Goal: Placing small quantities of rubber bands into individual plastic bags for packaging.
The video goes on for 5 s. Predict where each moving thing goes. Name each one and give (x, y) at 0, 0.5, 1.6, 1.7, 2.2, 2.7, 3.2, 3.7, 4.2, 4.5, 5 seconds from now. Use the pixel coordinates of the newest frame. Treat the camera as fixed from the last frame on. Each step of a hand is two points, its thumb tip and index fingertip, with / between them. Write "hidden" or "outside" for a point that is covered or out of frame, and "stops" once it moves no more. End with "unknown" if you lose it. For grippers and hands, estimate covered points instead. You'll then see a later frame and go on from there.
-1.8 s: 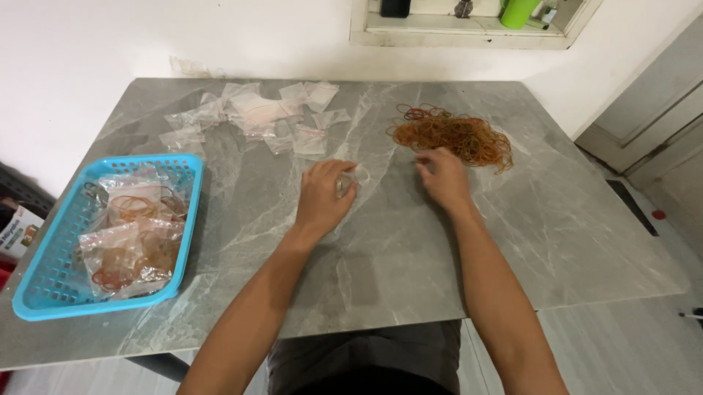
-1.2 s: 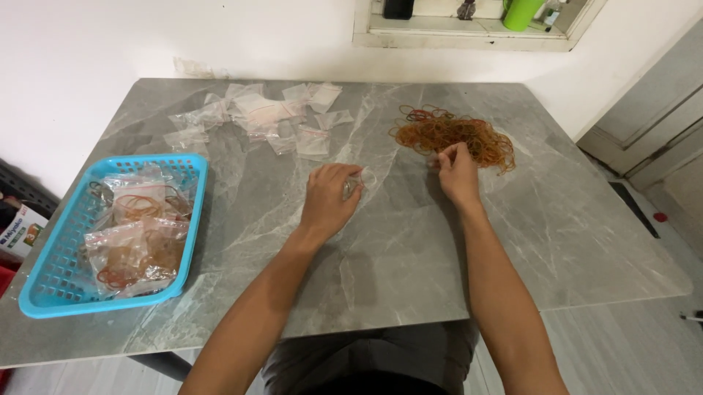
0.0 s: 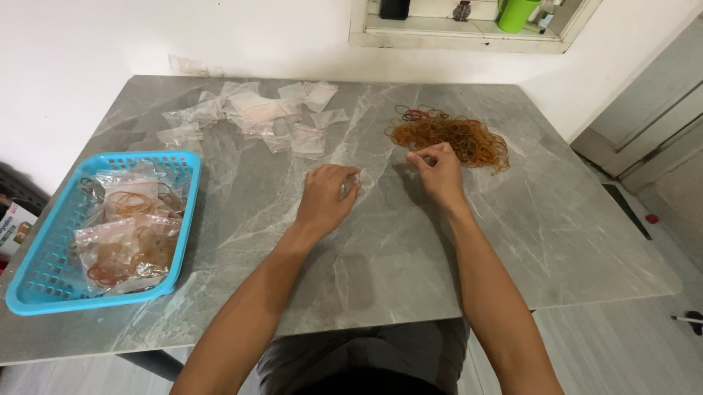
thin rubber band: (416, 160) (397, 176) (402, 188) (402, 188) (398, 190) (399, 179) (370, 185) (362, 185) hidden hidden hidden
right hand: (410, 155)/(412, 154) (391, 179)/(390, 169) (403, 191)/(401, 182) (404, 190)/(400, 183) (405, 198)/(402, 189) (396, 183)/(399, 184) (369, 193)/(366, 188) (380, 188)/(363, 184) (422, 174)/(428, 168) (400, 176)/(406, 168) (407, 170)/(407, 172)

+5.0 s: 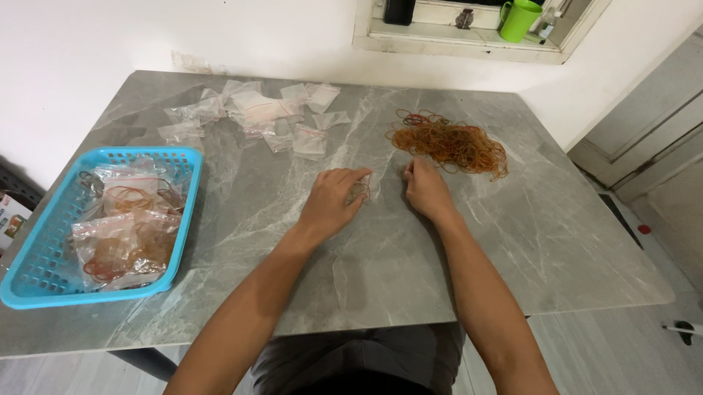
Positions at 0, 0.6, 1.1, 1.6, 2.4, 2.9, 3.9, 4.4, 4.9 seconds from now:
small clear zip bag: (361, 188) (357, 183) (358, 183) (358, 185) (366, 186) (365, 186) (373, 179) (376, 172) (372, 172)
thin dark rubber band: (408, 171) (413, 168) (413, 159) (408, 166) (373, 181) (372, 183) hidden hidden hidden
left hand: (362, 196)/(369, 171) (361, 190)/(365, 167) (363, 190)/(362, 161) (364, 190)/(362, 163) (368, 197)/(372, 172) (367, 196)/(371, 171) (368, 177)/(360, 175) (368, 188)/(363, 177) (342, 174)/(339, 164)
right hand: (408, 173)/(408, 176) (410, 167)/(413, 171) (410, 155)/(417, 170) (413, 158)/(406, 151) (372, 189)/(368, 196) (375, 191)/(377, 181) (388, 169)/(389, 174) (397, 161)/(398, 163) (395, 164)/(398, 162)

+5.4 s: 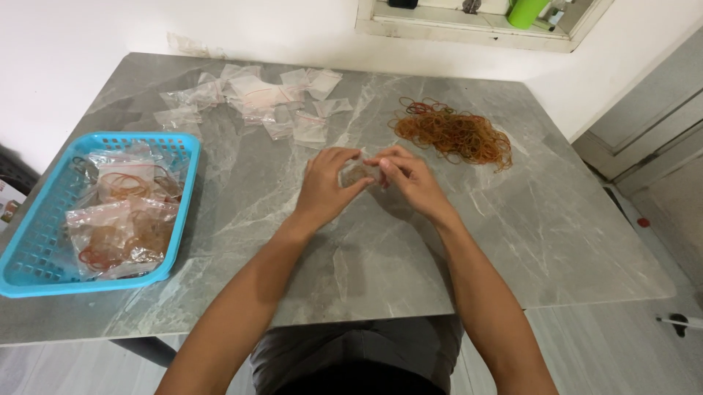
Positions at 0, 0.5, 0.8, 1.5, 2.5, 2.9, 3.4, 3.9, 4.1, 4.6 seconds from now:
small clear zip bag: (358, 172) (350, 167) (353, 169) (356, 171) (360, 178) (361, 180) (368, 175) (373, 176) stops
thin amber rubber band: hidden hidden (454, 161) (437, 152) (373, 174) (365, 178) hidden hidden hidden hidden
left hand: (371, 180)/(361, 153) (361, 170)/(354, 152) (363, 173)/(358, 155) (363, 177)/(361, 159) (365, 184)/(368, 165) (366, 187)/(370, 167) (355, 159)/(353, 149) (362, 169)/(360, 167) (358, 162)/(359, 163) (365, 167)/(362, 167)
right hand: (383, 161)/(370, 165) (442, 151)/(442, 147) (456, 168)/(459, 164) (437, 144)/(436, 149) (374, 176)/(372, 170) (373, 174)/(355, 179) (383, 168)/(373, 158) (382, 162)/(380, 157) (385, 162)/(379, 152) (385, 164)/(387, 161)

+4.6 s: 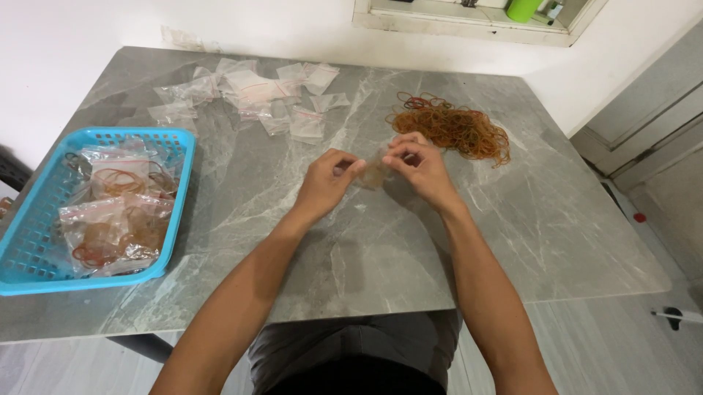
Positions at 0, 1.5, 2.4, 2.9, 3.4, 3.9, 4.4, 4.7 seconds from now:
small clear zip bag: (373, 172) (352, 193) (330, 187) (310, 159) (257, 121) (143, 204) stops
small clear zip bag: hidden hidden hidden hidden (279, 133) (279, 133) (281, 145) (292, 151)
small clear zip bag with red strip: (308, 125) (308, 125) (308, 125) (308, 125) hidden hidden hidden (307, 153)
left hand: (364, 162)/(360, 162) (364, 161)/(356, 180) (345, 156)/(341, 165) (310, 136)/(318, 149) (237, 128)/(270, 129) (335, 169)/(328, 165) (302, 143)/(303, 156) (293, 137)/(303, 152)
right hand: (384, 159)/(386, 156) (370, 175)/(369, 184) (350, 161)/(350, 162) (328, 142)/(327, 137) (266, 96)/(265, 98) (182, 141)/(178, 130) (302, 151)/(299, 138) (310, 135)/(311, 128)

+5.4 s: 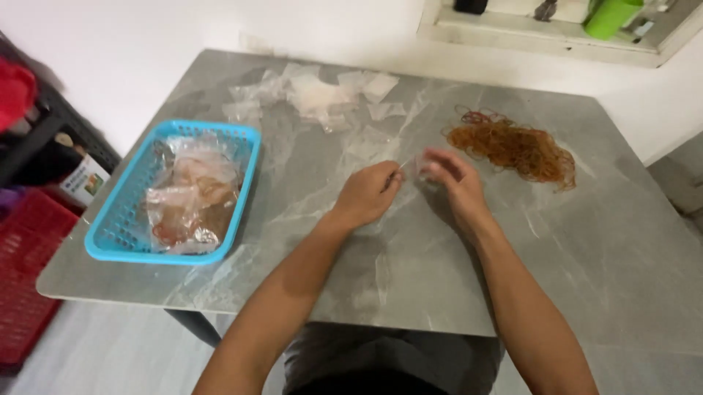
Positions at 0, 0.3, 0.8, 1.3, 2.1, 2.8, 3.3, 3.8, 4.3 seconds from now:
small clear zip bag: (409, 169) (396, 174) (406, 182) (405, 186) (406, 181) (407, 176) (417, 186) stops
left hand: (400, 177)/(399, 180) (394, 171)/(395, 179) (416, 186)/(403, 183) (406, 192)/(401, 188) (401, 185)/(403, 177) (392, 177)/(405, 158) (415, 204)/(421, 173) (415, 202)/(419, 167) (416, 198)/(419, 174)
right hand: (430, 164)/(428, 151) (417, 180)/(416, 178) (407, 185)/(410, 175) (412, 185)/(410, 177) (414, 181)/(419, 181) (414, 185)/(417, 175) (424, 185)/(427, 181) (422, 181)/(422, 174) (423, 181)/(419, 179)

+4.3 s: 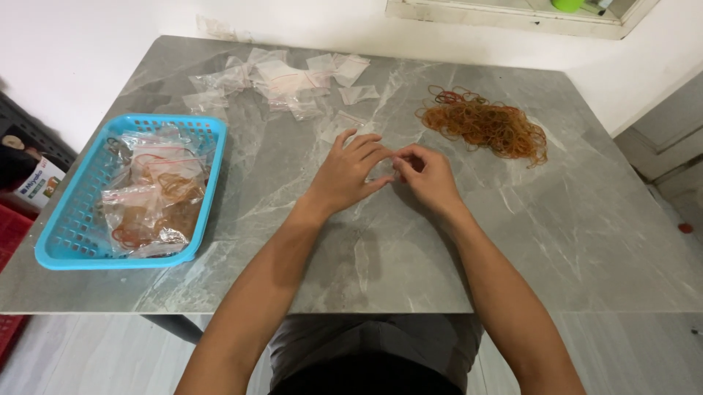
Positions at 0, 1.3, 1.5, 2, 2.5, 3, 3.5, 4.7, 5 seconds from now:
small clear zip bag: (386, 168) (381, 166) (381, 165) (379, 165) (377, 165) (379, 163) (378, 162) (379, 164) (375, 155)
thin brown rubber band: hidden (468, 140) (441, 141) (389, 160) (378, 163) (381, 162) (382, 160) (380, 160) (372, 157)
left hand: (391, 180)/(392, 155) (384, 174)/(388, 155) (384, 173)/(388, 155) (385, 172)/(388, 152) (390, 174)/(388, 151) (385, 174)/(388, 146) (387, 174)/(390, 146) (385, 172)/(388, 145) (379, 167)/(381, 137)
right hand: (397, 163)/(392, 160) (468, 143)/(470, 145) (437, 146)/(443, 134) (391, 164)/(389, 157) (379, 171)/(370, 164) (385, 162)/(384, 156) (388, 163)/(381, 158) (393, 158)/(386, 154) (461, 140)/(461, 134)

